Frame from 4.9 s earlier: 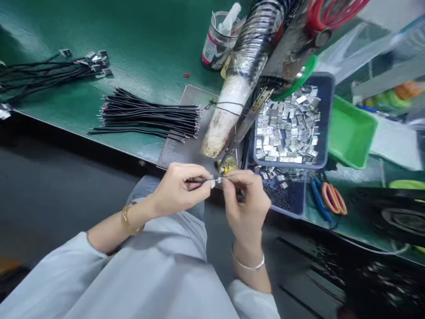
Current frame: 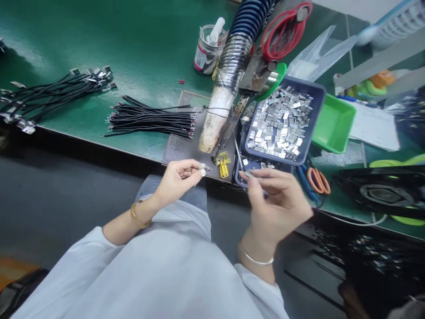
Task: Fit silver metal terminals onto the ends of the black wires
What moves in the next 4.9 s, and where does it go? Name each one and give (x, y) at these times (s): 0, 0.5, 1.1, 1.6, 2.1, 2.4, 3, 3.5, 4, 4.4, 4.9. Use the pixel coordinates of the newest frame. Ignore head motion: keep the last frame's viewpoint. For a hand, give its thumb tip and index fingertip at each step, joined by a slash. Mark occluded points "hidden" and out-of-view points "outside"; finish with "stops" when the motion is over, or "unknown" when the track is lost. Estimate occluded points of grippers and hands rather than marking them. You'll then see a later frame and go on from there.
black wire: (189, 172) (198, 178) (197, 170) stops
silver metal terminal: (246, 175) (216, 170) (219, 167) (218, 161) (218, 161) (217, 164) (218, 162) (218, 164) (216, 168) (215, 165) (215, 164)
thin solder wire: (239, 155) (225, 155) (229, 152) (232, 150) (231, 150) (229, 152) (227, 153) hidden hidden hidden hidden
left hand: (208, 173)/(205, 175) (221, 178)/(212, 180) (222, 170)/(212, 175) (219, 162)/(211, 169) (217, 163)/(212, 167) (216, 167)/(213, 171) (216, 162)/(213, 168) (212, 163)/(215, 168) (213, 168)/(208, 168) (210, 168)/(211, 166) (212, 166)/(211, 167)
right hand: (247, 176)/(249, 182) (217, 175)/(214, 177) (221, 174)/(221, 176) (216, 170)/(213, 176) (215, 171)/(212, 178) (219, 171)/(216, 176) (218, 167)/(216, 171) (218, 170)/(217, 174) stops

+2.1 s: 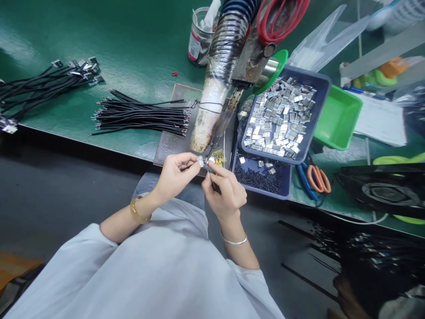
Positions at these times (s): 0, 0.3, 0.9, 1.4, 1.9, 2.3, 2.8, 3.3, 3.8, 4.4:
black wire: (187, 166) (188, 168) (187, 165) (188, 165) (186, 170) (186, 170) (186, 168) (188, 179) (184, 173) (192, 178)
silver metal terminal: (211, 161) (209, 164) (210, 162) (210, 164) (208, 168) (207, 165) (207, 164) (210, 191) (208, 181) (216, 172)
thin solder wire: (224, 149) (221, 151) (220, 152) hidden hidden hidden hidden (263, 162) (246, 161) hidden
left hand: (209, 163)/(204, 168) (208, 167)/(205, 171) (208, 163)/(205, 168) (204, 164)/(207, 168) (205, 169)/(200, 169) (202, 168)/(203, 166) (204, 167)/(203, 167) (208, 190)/(203, 188) (209, 180)/(202, 179) (208, 179)/(202, 180)
right hand: (207, 172)/(204, 179) (211, 172)/(207, 177) (211, 167)/(208, 171) (210, 170)/(209, 175) (210, 171)/(209, 176) (210, 169)/(209, 174) (208, 169)/(206, 175) (256, 169)/(254, 174) (242, 163)/(244, 168) (219, 171)/(212, 178)

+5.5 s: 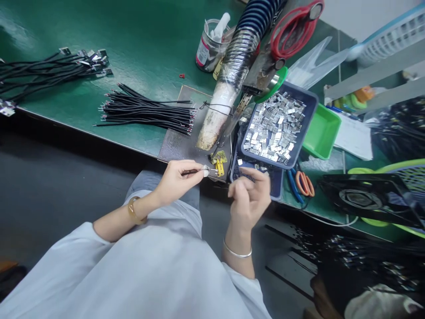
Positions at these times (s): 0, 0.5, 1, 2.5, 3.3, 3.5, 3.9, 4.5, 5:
black wire: (190, 172) (195, 163) (194, 163) (182, 174) (188, 169) (189, 169) (193, 168) (192, 175) (194, 177)
silver metal terminal: (213, 172) (212, 164) (212, 165) (200, 172) hidden hidden hidden (145, 186) hidden
silver metal terminal: hidden hidden hidden hidden (269, 145) (290, 139) (231, 169) (215, 170) (212, 167)
left hand: (207, 172)/(209, 178) (205, 162)/(209, 167) (205, 160)/(209, 167) (202, 177)/(198, 189) (209, 174)/(202, 176) (210, 174)/(203, 173) (215, 171)/(205, 175) (210, 174)/(209, 179) (216, 174)/(206, 183)
right hand: (235, 178)/(236, 171) (215, 167)/(214, 171) (214, 166)/(213, 171) (208, 192)/(205, 197) (267, 144)/(271, 147) (289, 138)/(292, 143) (233, 170)/(234, 174) (216, 172)/(212, 172) (213, 175)/(210, 175)

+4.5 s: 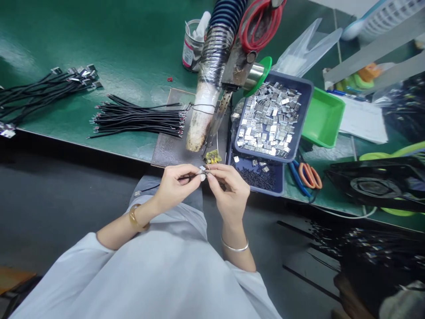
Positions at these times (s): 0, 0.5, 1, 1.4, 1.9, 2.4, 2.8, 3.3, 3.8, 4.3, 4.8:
black wire: (185, 178) (186, 181) (181, 179) (182, 174) (184, 168) (185, 163) (185, 162) (185, 163) (189, 167) stops
silver metal terminal: (207, 171) (204, 169) (200, 171) (203, 171) (203, 167) (204, 161) (203, 162) (203, 163) (206, 161) (204, 166) (204, 168)
left hand: (203, 176)/(203, 181) (207, 175)/(198, 185) (205, 179)/(198, 182) (201, 176)/(198, 179) (202, 170)/(201, 174) (201, 164)/(202, 167) (201, 162)/(203, 166) (200, 164)/(204, 168) (196, 164)/(204, 168) (197, 167)/(203, 171) (197, 170)/(203, 173)
right hand: (208, 173)/(204, 174) (205, 177)/(203, 177) (204, 177)/(200, 176) (216, 181)/(212, 180) (206, 176)/(204, 180) (206, 170)/(204, 172) (205, 169)/(204, 174) (206, 169)/(206, 175) (205, 164)/(204, 169) (206, 170)/(206, 175) (209, 171)/(210, 175)

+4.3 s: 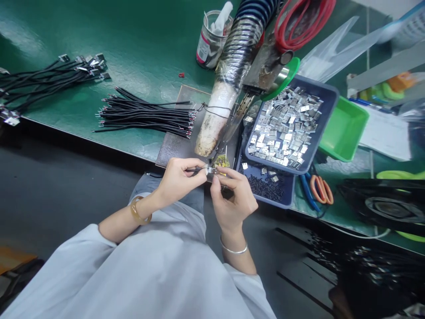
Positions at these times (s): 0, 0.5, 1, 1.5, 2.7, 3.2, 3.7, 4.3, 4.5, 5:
black wire: (193, 170) (193, 173) (190, 180) (191, 172) (194, 167) (181, 178) (71, 79) hidden hidden hidden
black wire: hidden hidden hidden hidden hidden hidden hidden (163, 133) (147, 128) (191, 177)
silver metal terminal: (212, 171) (212, 174) (209, 180) (209, 174) (214, 165) (200, 178) (94, 75) hidden hidden hidden
silver metal terminal: hidden hidden hidden hidden hidden hidden hidden (258, 174) (263, 178) (223, 177)
thin solder wire: hidden hidden hidden hidden hidden (283, 189) (246, 165) (263, 170) (270, 173) (228, 157)
left hand: (204, 172)/(210, 176) (204, 174)/(210, 178) (202, 181)/(207, 188) (202, 173)/(206, 178) (202, 168)/(207, 173) (190, 178)/(192, 183) (87, 79)/(84, 74) (166, 133)/(168, 137) (153, 125)/(157, 130) (210, 181)/(206, 184)
right hand: (214, 176)/(214, 182) (217, 177)/(217, 182) (214, 179)/(210, 183) (210, 179)/(208, 184) (214, 173)/(214, 181) (298, 216)/(302, 214) (244, 166)/(245, 172) (256, 174)/(259, 181) (262, 176)/(267, 187) (226, 183)/(221, 184)

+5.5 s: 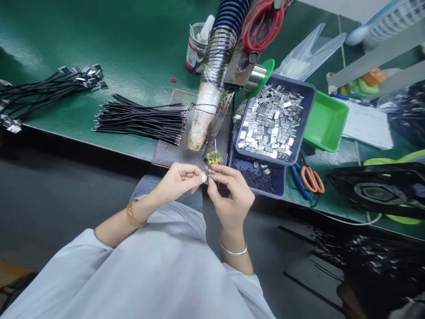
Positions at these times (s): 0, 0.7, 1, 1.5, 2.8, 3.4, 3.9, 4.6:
black wire: (190, 177) (186, 172) (185, 167) (185, 161) stops
silver metal terminal: (209, 172) (208, 175) (206, 165) (207, 157) (207, 160) stops
left hand: (216, 179)/(201, 188) (203, 177)/(201, 178) (200, 168)/(201, 175) (200, 159)/(202, 167) (198, 160)/(201, 167) (198, 164)/(198, 171) (201, 160)/(202, 166) (199, 163)/(205, 166)
right hand: (209, 178)/(205, 178) (209, 178)/(207, 179) (209, 173)/(208, 176) (206, 168)/(202, 173) stops

